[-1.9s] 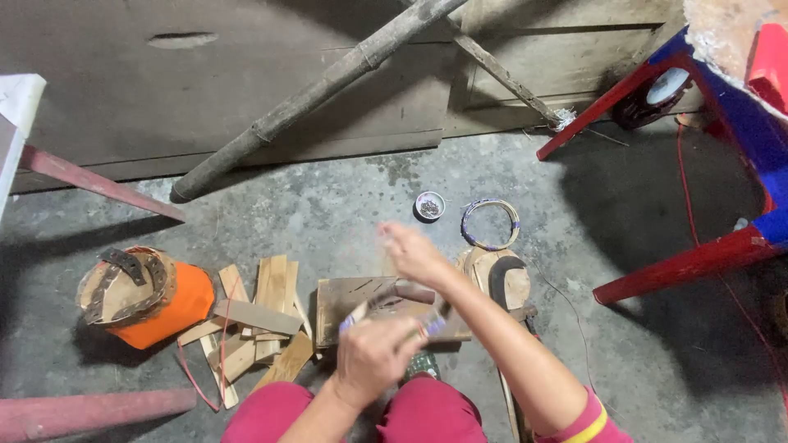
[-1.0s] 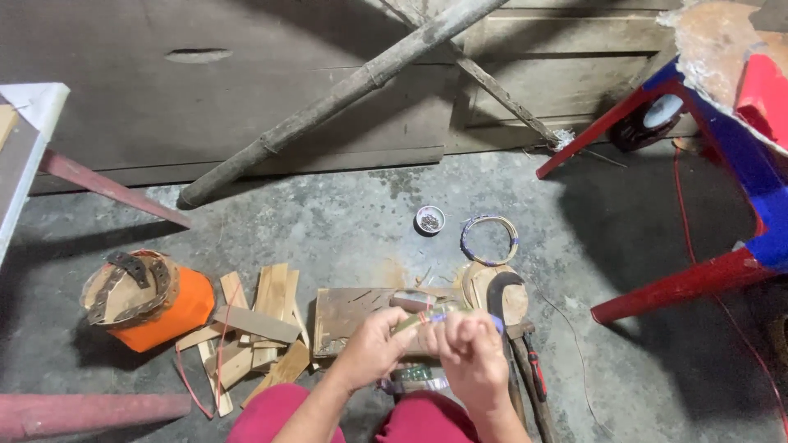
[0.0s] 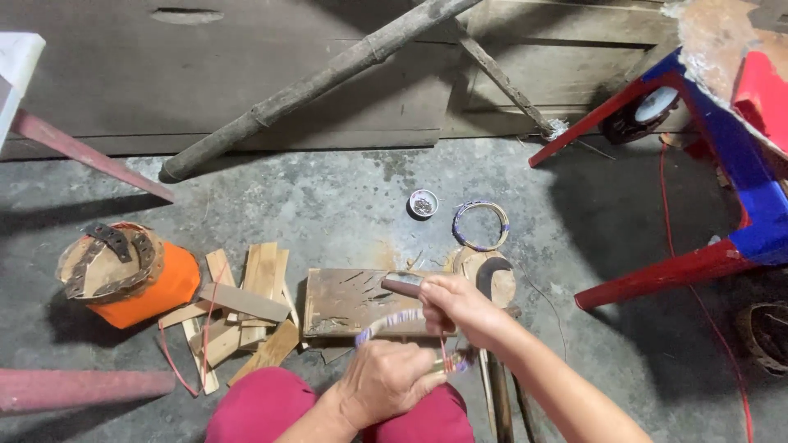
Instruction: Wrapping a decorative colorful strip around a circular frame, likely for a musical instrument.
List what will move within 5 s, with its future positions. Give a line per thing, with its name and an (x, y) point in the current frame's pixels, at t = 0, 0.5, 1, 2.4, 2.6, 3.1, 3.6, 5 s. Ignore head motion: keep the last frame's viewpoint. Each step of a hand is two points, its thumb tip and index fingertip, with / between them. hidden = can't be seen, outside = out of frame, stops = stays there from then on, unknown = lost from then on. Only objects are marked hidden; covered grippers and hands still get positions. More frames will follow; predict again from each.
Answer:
bamboo hoop with colorful bindings: (412, 345) (410, 343) (415, 303) (406, 320) (413, 326) (404, 297) (409, 309) (418, 354)
thin red wrapping strip: (445, 352) (446, 358) (402, 291) (438, 345) (435, 350) (407, 289) (397, 293) (445, 363)
left hand: (440, 371)/(422, 372) (435, 365)/(432, 348) (393, 301)/(396, 294) (428, 363)/(421, 369) (440, 370)/(433, 369) (394, 314)/(396, 308) (393, 308)/(398, 309) (437, 379)/(438, 351)
right hand: (423, 289)/(435, 306) (386, 306)/(400, 316) (451, 324)/(433, 312) (440, 308)/(439, 321) (410, 294)/(410, 296) (483, 219)/(484, 194) (429, 365)/(424, 370) (414, 305)/(420, 317)

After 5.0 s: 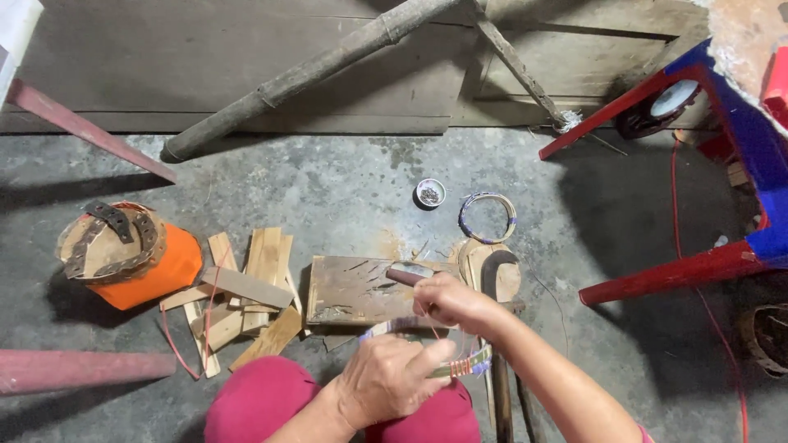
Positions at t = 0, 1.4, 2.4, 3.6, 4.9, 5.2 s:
bamboo hoop with colorful bindings: (426, 347) (426, 309) (410, 321) (432, 302) (413, 317) (403, 279)
thin red wrapping strip: (448, 357) (438, 306) (448, 338) (441, 371) (439, 329) (408, 278)
left hand: (444, 373)/(447, 345) (414, 323)/(423, 305) (433, 348)/(435, 336) (412, 340)/(427, 339) (421, 340)/(421, 334) (400, 304)/(411, 290)
right hand: (420, 297)/(426, 310) (481, 316)/(471, 336) (405, 295)/(413, 313) (495, 301)/(487, 328) (390, 276)/(399, 301) (429, 335)/(418, 304)

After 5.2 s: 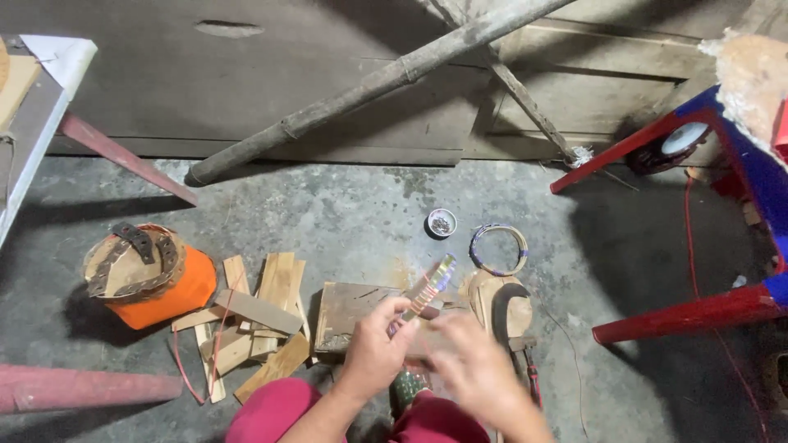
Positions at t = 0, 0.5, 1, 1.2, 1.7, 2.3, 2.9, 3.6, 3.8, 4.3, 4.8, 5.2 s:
bamboo hoop with colorful bindings: (416, 302) (440, 351) (445, 355) (426, 345) (429, 344) (419, 299) (460, 357) (433, 327) (424, 336) (421, 338) (441, 319) (434, 318)
thin red wrapping strip: (421, 302) (456, 342) (457, 359) (460, 363) (466, 372) (415, 303) (459, 352) (455, 371) (459, 372) (456, 366) (428, 308) (418, 303)
left hand: (413, 327)/(424, 313) (438, 359)/(436, 355) (444, 361)/(429, 366) (441, 376)/(447, 377) (457, 381)/(454, 365) (414, 323)/(417, 323) (440, 371)/(431, 376) (447, 381)/(436, 387) (449, 380)/(444, 361) (443, 374)/(444, 365) (423, 336)/(422, 327) (416, 327)/(416, 322)
right hand: (441, 359)/(430, 328) (489, 366)/(474, 388) (498, 386)/(489, 409) (460, 360)/(458, 389) (409, 341)/(419, 356) (422, 368)/(414, 368) (510, 378)/(503, 407) (434, 322)/(442, 354) (419, 333)/(431, 355) (403, 320)/(414, 344) (431, 380)/(420, 369) (455, 362)/(440, 359)

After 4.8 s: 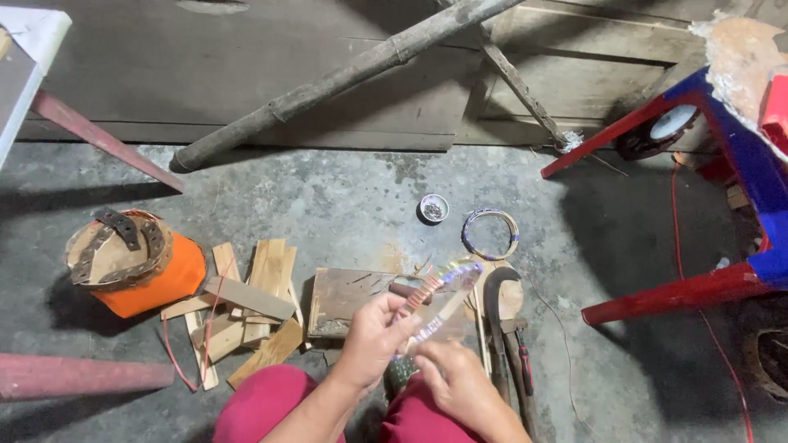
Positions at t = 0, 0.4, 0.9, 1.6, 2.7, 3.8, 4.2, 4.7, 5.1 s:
bamboo hoop with colorful bindings: (433, 305) (427, 304) (441, 321) (428, 336) (430, 295) (439, 302) (435, 295) stops
thin red wrapping strip: (421, 295) (411, 290) (426, 301) (456, 347) (425, 302) (443, 308) (433, 287) (445, 307) (442, 299)
left hand: (416, 322)/(415, 314) (409, 314)/(409, 309) (423, 326)/(423, 324) (431, 359)/(437, 355) (419, 331)/(422, 320) (425, 339)/(436, 319) (423, 317)/(433, 302) (433, 329)/(439, 310) (433, 329)/(441, 312)
right hand: (424, 366)/(413, 355) (448, 348)/(432, 345) (485, 350)/(462, 355) (499, 350)/(501, 387) (431, 363)/(420, 331) (478, 349)/(462, 363) (473, 349)/(462, 331) (461, 339)/(459, 315) (466, 339)/(456, 316)

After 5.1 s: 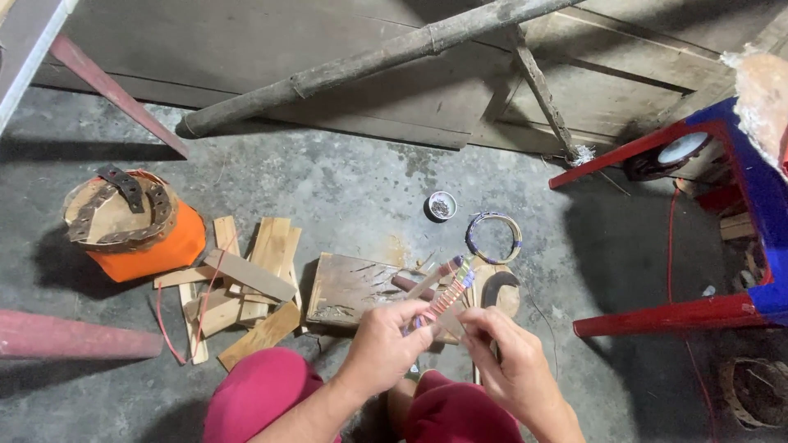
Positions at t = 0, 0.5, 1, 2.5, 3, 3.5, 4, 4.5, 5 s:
thin red wrapping strip: (446, 302) (448, 310) (446, 300) (459, 314) (456, 320) (461, 308) (470, 309) (472, 315) (463, 326)
left hand: (433, 331)/(442, 314) (437, 333)/(446, 316) (438, 331)/(450, 312) (443, 342)/(456, 321) (450, 341)/(459, 330) (448, 343)/(457, 325) (454, 344)/(462, 327) (452, 348)/(464, 335) (448, 350)/(456, 347)
right hand: (466, 344)/(459, 320) (456, 345)/(457, 345) (457, 342)/(456, 343) (479, 331)/(472, 321) (470, 331)/(468, 322) (476, 327)/(473, 321) (481, 336)/(476, 330) (486, 340)/(482, 333) (480, 337)/(470, 312)

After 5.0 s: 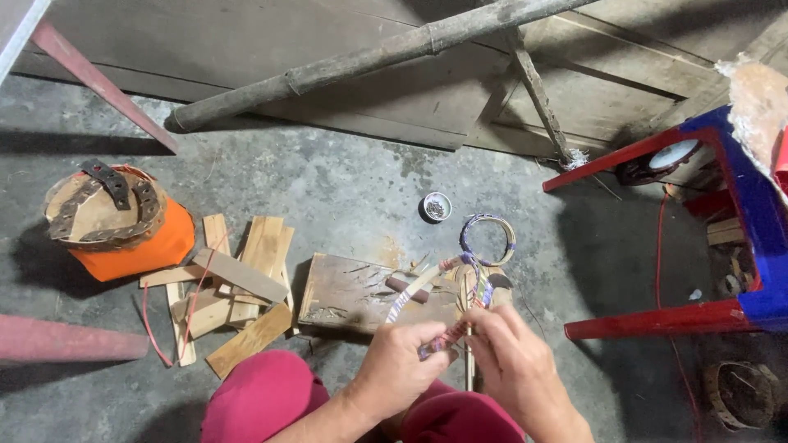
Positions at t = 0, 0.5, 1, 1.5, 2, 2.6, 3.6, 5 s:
bamboo hoop with colorful bindings: (437, 305) (443, 306) (434, 305) (431, 296) (426, 277) (425, 280) (396, 291) (412, 307)
thin red wrapping strip: (457, 331) (454, 323) (451, 315) (448, 306) (437, 287) (449, 296) (433, 289) (441, 313)
left hand: (441, 355)/(449, 352) (453, 352)/(443, 355) (446, 351)/(450, 341) (441, 325)/(434, 342) (422, 318)/(444, 313) (434, 334)/(450, 296) (425, 307)/(428, 283) (430, 326)/(434, 325)
right hand: (473, 342)/(465, 317) (445, 344)/(435, 329) (457, 333)/(447, 329) (428, 368)/(422, 376) (479, 342)/(463, 331) (459, 321)/(462, 299) (407, 394)/(397, 381) (457, 316)/(450, 312)

